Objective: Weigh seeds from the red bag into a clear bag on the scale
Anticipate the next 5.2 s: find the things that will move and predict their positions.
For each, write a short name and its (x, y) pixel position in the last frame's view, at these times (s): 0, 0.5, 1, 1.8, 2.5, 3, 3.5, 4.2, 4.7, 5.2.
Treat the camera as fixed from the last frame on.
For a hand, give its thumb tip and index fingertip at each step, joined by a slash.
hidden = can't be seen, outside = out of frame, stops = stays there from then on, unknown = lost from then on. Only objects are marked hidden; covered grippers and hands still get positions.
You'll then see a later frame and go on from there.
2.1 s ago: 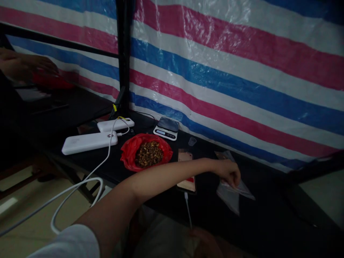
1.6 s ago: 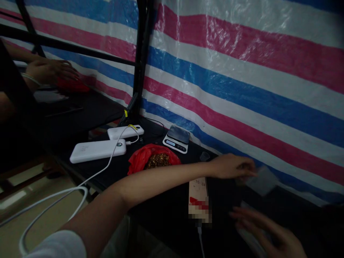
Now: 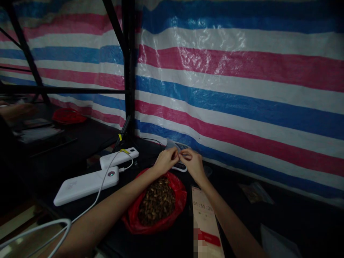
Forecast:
small clear plastic cup: (208, 171) (208, 171) (208, 171) (208, 171) (207, 173) (177, 185) (162, 184) (154, 192) (179, 166) (197, 156)
left hand: (178, 157)/(177, 159) (181, 168)/(185, 148) (181, 164)/(180, 148) (177, 157)/(176, 145) (183, 156)/(183, 142) (134, 201)/(122, 216) (144, 190)/(146, 193) (133, 193)/(135, 188) (164, 142)/(168, 139) unknown
right hand: (181, 154)/(180, 154) (181, 157)/(179, 156) (178, 153)/(178, 155) (201, 165)/(203, 156) (204, 172)/(206, 169) (180, 190)/(177, 174) (167, 187)/(159, 183) (148, 202)/(145, 190) (181, 169)/(179, 161) (198, 157)/(197, 153)

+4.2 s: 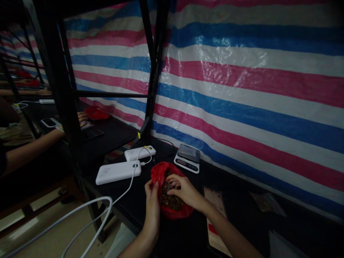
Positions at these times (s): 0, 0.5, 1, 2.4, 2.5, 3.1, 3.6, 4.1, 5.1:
small clear plastic cup: (173, 186) (195, 167) (211, 160) (203, 142) (204, 145) (174, 172) (171, 177) (169, 185) (213, 156)
left hand: (156, 183)/(156, 181) (182, 144)/(185, 142) unknown
right hand: (168, 193)/(165, 183) (198, 169)/(195, 162) (213, 161)/(211, 157) (204, 145)/(200, 139) (204, 150)/(201, 142) (176, 174)/(172, 170) (173, 178)/(168, 176) (168, 189)/(163, 180) (210, 156)/(209, 153)

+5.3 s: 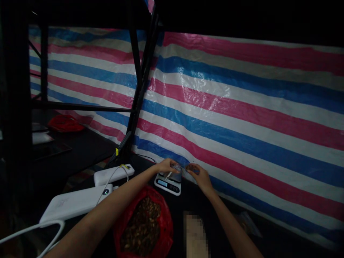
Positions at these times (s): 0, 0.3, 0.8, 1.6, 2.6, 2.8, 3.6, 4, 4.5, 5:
small clear plastic cup: (191, 169) (186, 165) (189, 162) (204, 202) hidden hidden (204, 201) (201, 193) (152, 200) (146, 204)
left hand: (179, 173)/(180, 169) (181, 172)/(183, 168) (181, 170)/(183, 164) (162, 168)/(163, 168) (156, 167)/(157, 169) (155, 166)/(157, 168) (160, 178)/(160, 180) (154, 195)/(155, 193) (156, 190)/(154, 193) (159, 182)/(156, 186)
right hand: (188, 170)/(189, 165) (187, 168)/(184, 161) (192, 165)/(185, 159) (203, 205)/(204, 197) (181, 170)/(181, 171) (175, 168)/(178, 170) (201, 202)/(209, 190) (195, 194)/(198, 188) (156, 201)/(148, 197) (142, 210)/(139, 200)

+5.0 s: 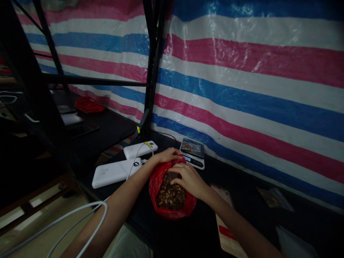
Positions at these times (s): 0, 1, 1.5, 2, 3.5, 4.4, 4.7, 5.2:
small clear plastic cup: (174, 176) (213, 144) (207, 138) (234, 169) hidden hidden (192, 172) (173, 185)
left hand: (184, 158)/(180, 161) (203, 146)/(201, 144) (204, 145)/(203, 141) (194, 138)/(194, 135) (178, 141)/(179, 147) (182, 171)/(181, 169) (182, 166)/(182, 165) (159, 194)/(148, 200)
right hand: (171, 181)/(167, 172) (209, 147)/(210, 141) (211, 140)/(205, 136) (229, 166)/(232, 164) (207, 147)/(209, 144) unknown

